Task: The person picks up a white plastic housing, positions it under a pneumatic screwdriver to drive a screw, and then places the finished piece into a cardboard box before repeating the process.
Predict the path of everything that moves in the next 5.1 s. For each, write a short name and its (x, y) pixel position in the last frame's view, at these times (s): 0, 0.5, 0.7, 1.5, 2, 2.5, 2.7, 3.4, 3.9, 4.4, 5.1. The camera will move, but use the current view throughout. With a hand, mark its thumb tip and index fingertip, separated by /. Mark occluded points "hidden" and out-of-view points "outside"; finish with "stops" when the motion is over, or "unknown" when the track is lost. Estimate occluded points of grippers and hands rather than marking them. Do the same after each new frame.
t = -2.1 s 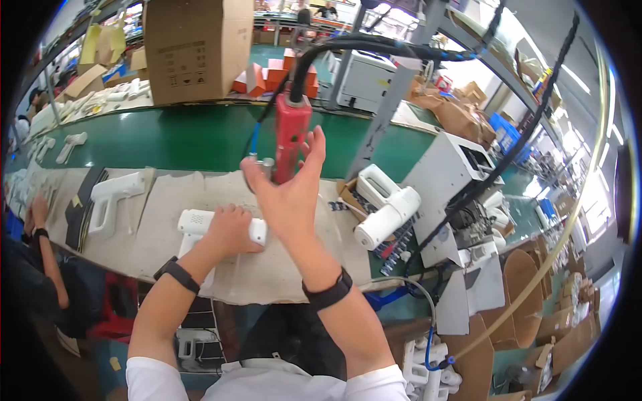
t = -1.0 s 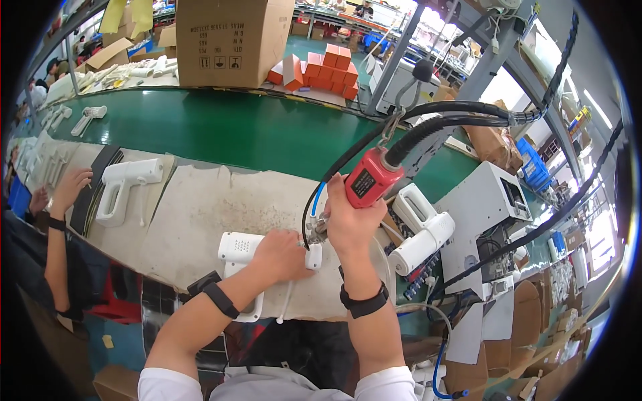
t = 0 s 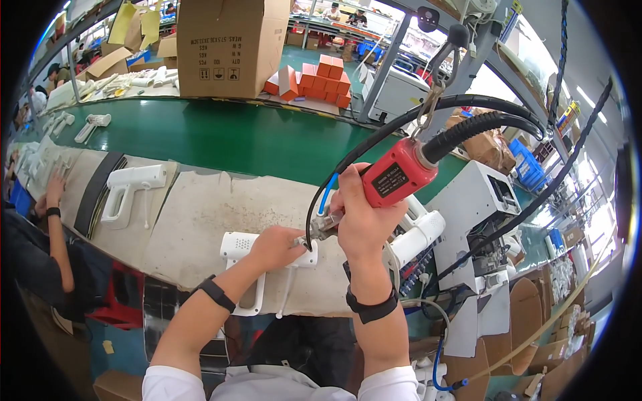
red pneumatic screwdriver: (392, 176) (390, 179) (385, 181) (359, 186) (374, 201) (398, 178) (361, 165) (368, 171) (343, 195) (345, 156) (326, 171)
white plastic housing: (257, 251) (257, 251) (257, 251) (257, 251) (256, 250) (270, 253) (290, 254) (296, 248) (296, 251) (313, 250) (308, 247)
left hand: (311, 247)/(304, 238) (302, 247)/(307, 237) (308, 253)/(311, 232) (312, 269)/(301, 242) (310, 275)/(295, 244) (267, 280)/(259, 243) (286, 279)/(273, 243) (295, 273)/(280, 237) (301, 269)/(286, 233) (293, 267)/(278, 235) (298, 262)/(276, 235)
right hand: (346, 167)/(349, 171) (344, 170)/(347, 172) (343, 173)/(345, 174) (330, 178)/(332, 184) (336, 197)/(338, 201) (342, 169)/(344, 173) (319, 160)/(323, 164) (322, 167)/(324, 172) (312, 194)/(314, 199) (304, 154)/(308, 159) (293, 164)/(297, 173)

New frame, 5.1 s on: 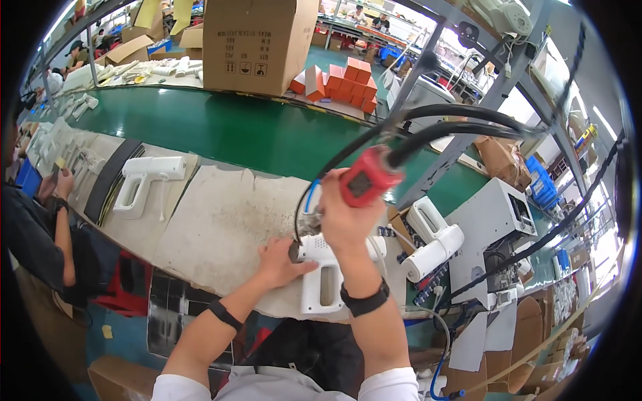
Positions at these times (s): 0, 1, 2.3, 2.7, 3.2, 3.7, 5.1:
red pneumatic screwdriver: (364, 180) (410, 186) (437, 217) (385, 214) (396, 202) (389, 203) (218, 160)
white plastic housing: (329, 252) (331, 251) (335, 221) (330, 221) (320, 220) (321, 221) outside
left hand: (317, 267)/(296, 237) (319, 277)/(294, 229) (316, 253)/(298, 215) (317, 254)/(301, 218) (313, 251)/(298, 216) (318, 252)/(305, 217) (162, 210)/(160, 187)
right hand: (331, 170)/(334, 180) (365, 184)/(371, 186) (407, 221)/(408, 223) (367, 217)/(371, 222) (351, 214)/(354, 214) (353, 211)/(359, 208) outside

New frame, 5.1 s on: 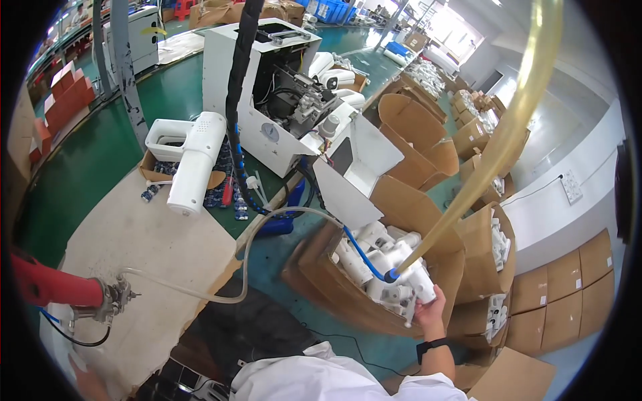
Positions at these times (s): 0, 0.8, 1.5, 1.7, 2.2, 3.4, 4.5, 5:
red pneumatic screwdriver: (55, 288) (55, 288) (153, 133) (146, 134) (143, 145) (148, 171) (146, 142) (148, 170)
white plastic housing: hidden (103, 318) (106, 319) (106, 319) (105, 320) (109, 318) (120, 286) (131, 280)
left hand: (85, 366)/(67, 355) (146, 297)/(125, 277) (149, 291)/(129, 280) (150, 291)/(129, 274) (150, 289)/(135, 282) (137, 322)/(108, 294) (151, 297)/(122, 276) (152, 282)/(124, 264)
right hand: (438, 283)/(423, 282) (78, 281)/(65, 209) (48, 209)/(55, 206) (43, 211)/(50, 210) (50, 214)/(56, 218) (62, 245)/(66, 244) (40, 229)/(46, 230) (60, 245)/(64, 246)

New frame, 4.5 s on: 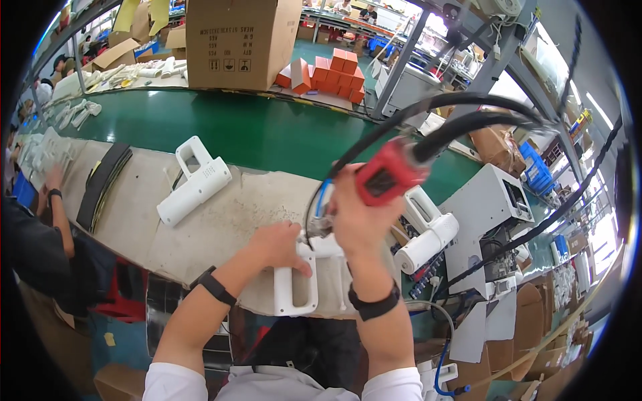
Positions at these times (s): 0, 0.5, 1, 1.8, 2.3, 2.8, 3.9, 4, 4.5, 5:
red pneumatic screwdriver: (385, 176) (367, 193) (396, 164) (379, 175) (355, 187) (422, 190) (432, 229) (409, 231) (451, 244) (349, 234)
white plastic housing: (309, 249) (310, 250) (326, 254) (327, 251) (321, 256) (329, 246) (335, 228) (335, 227) (335, 228) (319, 223)
left hand: (308, 273)/(294, 235) (311, 263)/(299, 229) (310, 270)/(292, 233) (316, 266)/(296, 232) (315, 276)/(297, 230) (317, 273)/(296, 226) (315, 259)/(297, 217) (316, 258)/(298, 217) (316, 257)/(300, 217) (305, 249)/(299, 219)
right hand: (341, 165)/(342, 171) (334, 190)/(334, 194) (352, 158)/(353, 162) (338, 165)/(341, 167) (316, 184)/(320, 185) (364, 180)/(361, 184) (385, 225)/(386, 228) (377, 225)/(379, 227) (388, 235)/(389, 235) (310, 237)/(312, 238)

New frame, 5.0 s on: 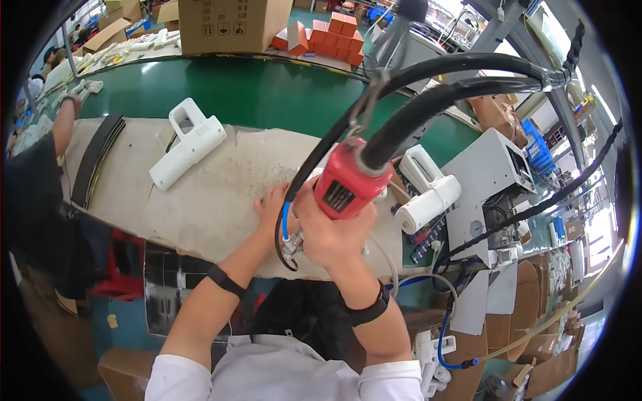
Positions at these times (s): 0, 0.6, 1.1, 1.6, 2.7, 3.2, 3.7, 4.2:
red pneumatic screwdriver: (346, 185) (388, 150) (388, 150) (388, 150) (365, 101) (371, 116) (338, 122) (426, 147)
white plastic housing: (316, 182) (261, 214) (338, 312) (434, 382) hidden hidden hidden hidden
white plastic housing: (190, 148) (190, 148) (190, 148) hidden (239, 196) (238, 198) (240, 197) (273, 205)
left hand: (301, 210)/(295, 179) (235, 247)/(216, 203) (180, 220)/(173, 180) unknown
right hand: (304, 184)/(306, 186) (347, 273)/(396, 238) (380, 339)/(372, 318) outside (334, 110)/(365, 97) (327, 108)/(328, 110) (307, 114)/(309, 122) (382, 133)/(381, 138)

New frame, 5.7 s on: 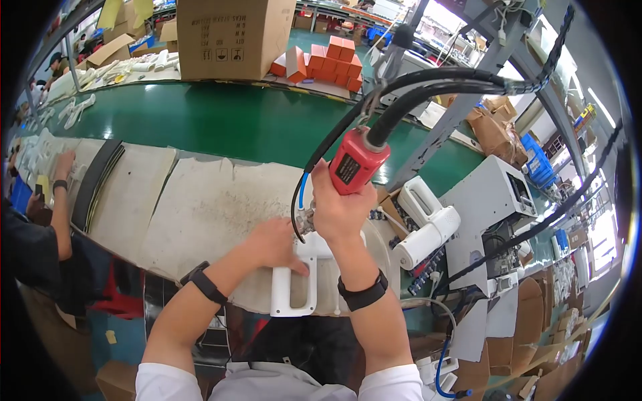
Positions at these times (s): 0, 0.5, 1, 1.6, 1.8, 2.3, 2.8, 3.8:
red pneumatic screwdriver: (353, 164) (408, 183) (427, 178) (342, 139) (320, 147) (360, 158) (355, 169) (448, 212)
white plastic housing: (309, 249) (315, 235) (316, 235) (316, 240) (317, 240) (316, 237) (317, 238) (322, 209)
left hand: (306, 272)/(293, 233) (312, 262)/(301, 226) (302, 264)/(285, 223) (305, 262)/(282, 226) (307, 261)/(287, 224) (308, 264)/(283, 212) (310, 264)/(286, 215) (300, 242)/(278, 203)
right hand: (321, 161)/(324, 169) (357, 178)/(361, 184) (362, 168)/(362, 174) (303, 138)/(304, 150) (291, 147)/(294, 157) (310, 155)/(311, 162) (309, 164)/(311, 172) (391, 201)/(388, 203)

